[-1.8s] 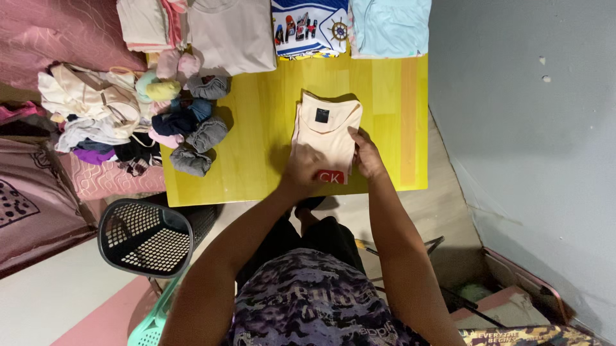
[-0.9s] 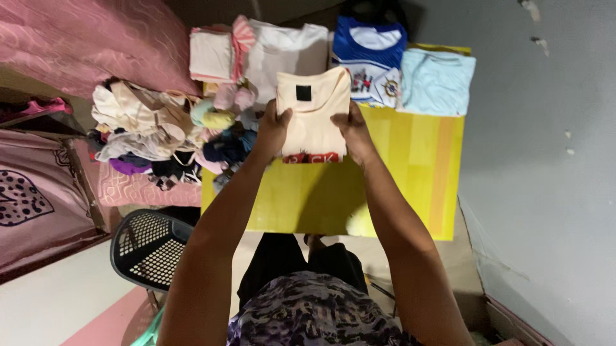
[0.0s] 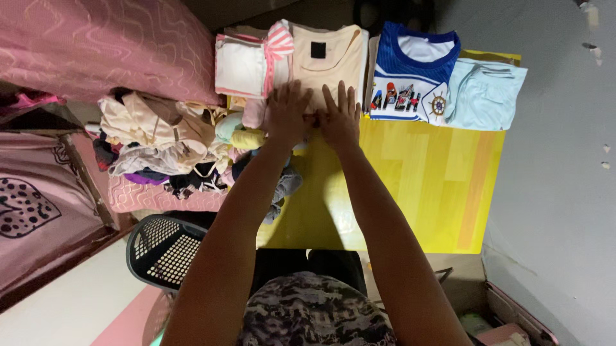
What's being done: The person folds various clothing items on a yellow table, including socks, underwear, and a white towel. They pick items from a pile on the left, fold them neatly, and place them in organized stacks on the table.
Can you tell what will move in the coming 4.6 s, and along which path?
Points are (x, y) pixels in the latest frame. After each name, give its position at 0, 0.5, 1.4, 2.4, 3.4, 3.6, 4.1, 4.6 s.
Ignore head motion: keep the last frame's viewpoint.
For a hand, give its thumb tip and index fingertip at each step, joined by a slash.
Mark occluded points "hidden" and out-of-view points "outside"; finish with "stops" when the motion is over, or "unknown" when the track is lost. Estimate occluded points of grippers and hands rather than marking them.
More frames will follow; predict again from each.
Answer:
cream T-shirt with red print: (325, 72) (319, 99) stops
bunch of multicolored rolled socks: (244, 144) (244, 144) (264, 174) (295, 194) (455, 188) (459, 185) (451, 176) (451, 176)
left hand: (314, 116)/(310, 90) (234, 161)/(226, 148) (258, 179)/(230, 156) (294, 190)/(274, 180) (491, 205)/(464, 185) (498, 202)/(466, 181) (455, 221)/(445, 189) (287, 196)/(278, 177)
right hand: (318, 111)/(324, 85) (309, 173)/(320, 150) (269, 193)/(296, 167) (310, 205)/(319, 194) (488, 211)/(517, 197) (495, 202)/(525, 188) (501, 204)/(532, 197) (357, 208)/(381, 192)

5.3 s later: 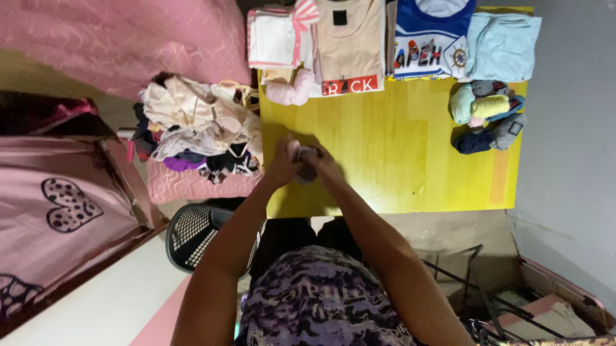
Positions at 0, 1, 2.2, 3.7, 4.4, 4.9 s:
bunch of gray and pink rolled socks: (302, 161) (304, 114) (497, 137) (506, 132) (509, 117) (509, 117)
bunch of pale pink rolled socks: (291, 89) (293, 103) (483, 141) (478, 126) stops
left hand: (308, 163)/(294, 133) (298, 123)/(286, 105) (509, 147)/(495, 118) (463, 152)/(456, 141) (281, 142)/(275, 135) (236, 107)/(227, 95)
right hand: (306, 154)/(306, 145) (303, 106)/(305, 93) (527, 132)/(549, 122) (534, 147)/(564, 134) (326, 153)/(321, 136) (305, 151)/(302, 137)

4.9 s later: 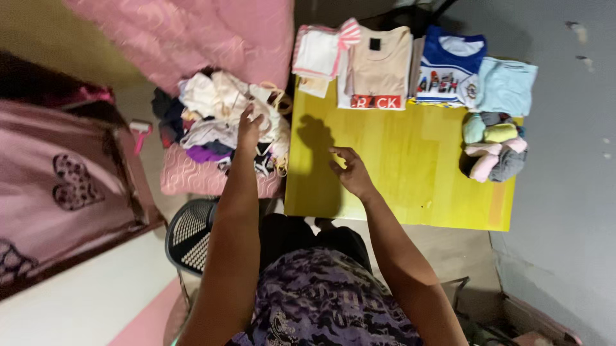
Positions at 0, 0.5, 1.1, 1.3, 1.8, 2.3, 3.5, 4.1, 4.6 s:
ivory padded bra: (239, 101) (243, 94) (311, 108) (335, 137) (375, 158) (421, 163) (433, 179) (449, 193) (500, 227)
left hand: (263, 114)/(254, 103) (245, 98)/(241, 92) (299, 104)/(301, 90) (342, 136)/(351, 108) (388, 132)/(383, 136) (425, 190)/(429, 158) (464, 169)/(456, 166) (493, 182)/(482, 181) (526, 226)/(514, 206)
right hand: (330, 163)/(329, 149) (335, 157)/(335, 144) (332, 138)/(345, 107) (345, 148)/(363, 111) (390, 157)/(386, 155) (462, 165)/(458, 149) (470, 180)/(464, 166) (497, 203)/(489, 189) (541, 237)/(543, 227)

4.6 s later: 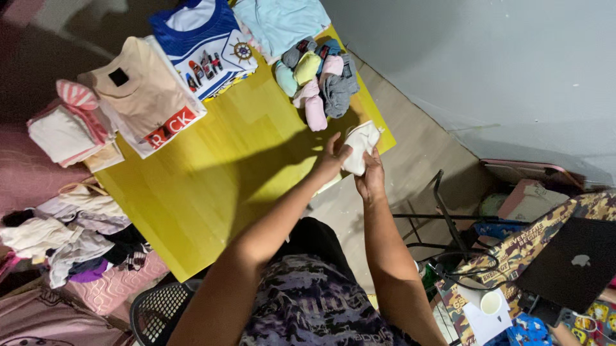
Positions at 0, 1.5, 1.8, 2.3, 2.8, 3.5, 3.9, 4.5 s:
ivory padded bra: (359, 148) (359, 113) (350, 110) stops
white underwear: (37, 236) (37, 236) (37, 236) (37, 236) (37, 236) (34, 208) (112, 185) (145, 180)
left hand: (350, 148)/(338, 132) (348, 165)/(349, 136) (271, 176)/(266, 163) (109, 226)/(85, 226) (79, 225)/(61, 228) outside (13, 204)/(32, 194) (80, 199)/(80, 184)
right hand: (364, 151)/(366, 137) (367, 120)/(380, 104) (307, 130)/(317, 111) (162, 202)/(149, 197) (142, 214)/(133, 210) (77, 219)/(52, 201) (112, 187)/(109, 182) (140, 177)/(134, 167)

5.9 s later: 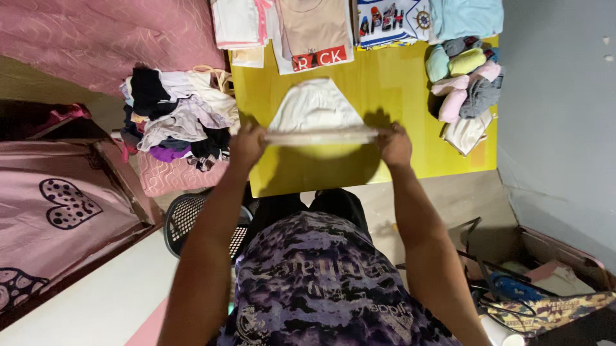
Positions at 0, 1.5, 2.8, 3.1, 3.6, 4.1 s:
white underwear: (317, 114) (315, 110) (312, 100) (313, 101) (313, 109) (302, 93)
left hand: (269, 141)/(262, 133) (273, 119)/(269, 115) (297, 111)/(295, 102) (293, 109)/(290, 95) (302, 97)/(301, 88) (280, 95)/(291, 87)
right hand: (379, 135)/(377, 125) (364, 119)/(367, 109) (317, 129)/(309, 104) (315, 131)/(310, 105) (304, 138)/(307, 105) (310, 108)/(317, 89)

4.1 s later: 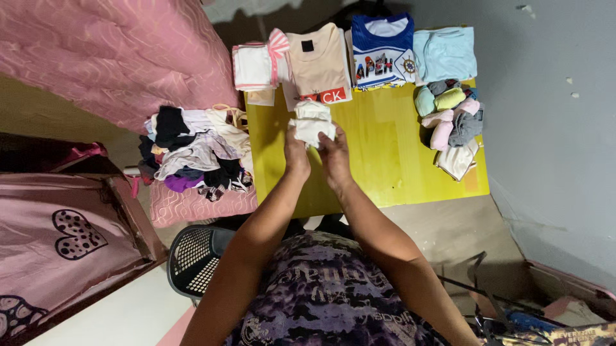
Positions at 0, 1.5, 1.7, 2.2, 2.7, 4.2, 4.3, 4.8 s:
white underwear: (313, 125) (308, 139) (310, 143) (315, 149) (318, 147) (331, 145) (330, 144) (315, 147)
left hand: (294, 126)/(303, 119) (303, 138)/(310, 126) (300, 134)/(312, 127) (310, 152)/(311, 143) (312, 149)/(306, 144) (325, 153)/(317, 148) (329, 151)/(320, 148) (308, 131)/(319, 127)
right hand: (321, 136)/(327, 120) (309, 145)/(312, 141) (308, 148)/(312, 138) (317, 151)/(325, 146) (319, 148)/(334, 140) (339, 144)/(345, 134) (334, 143)/(342, 134) (327, 146)/(326, 141)

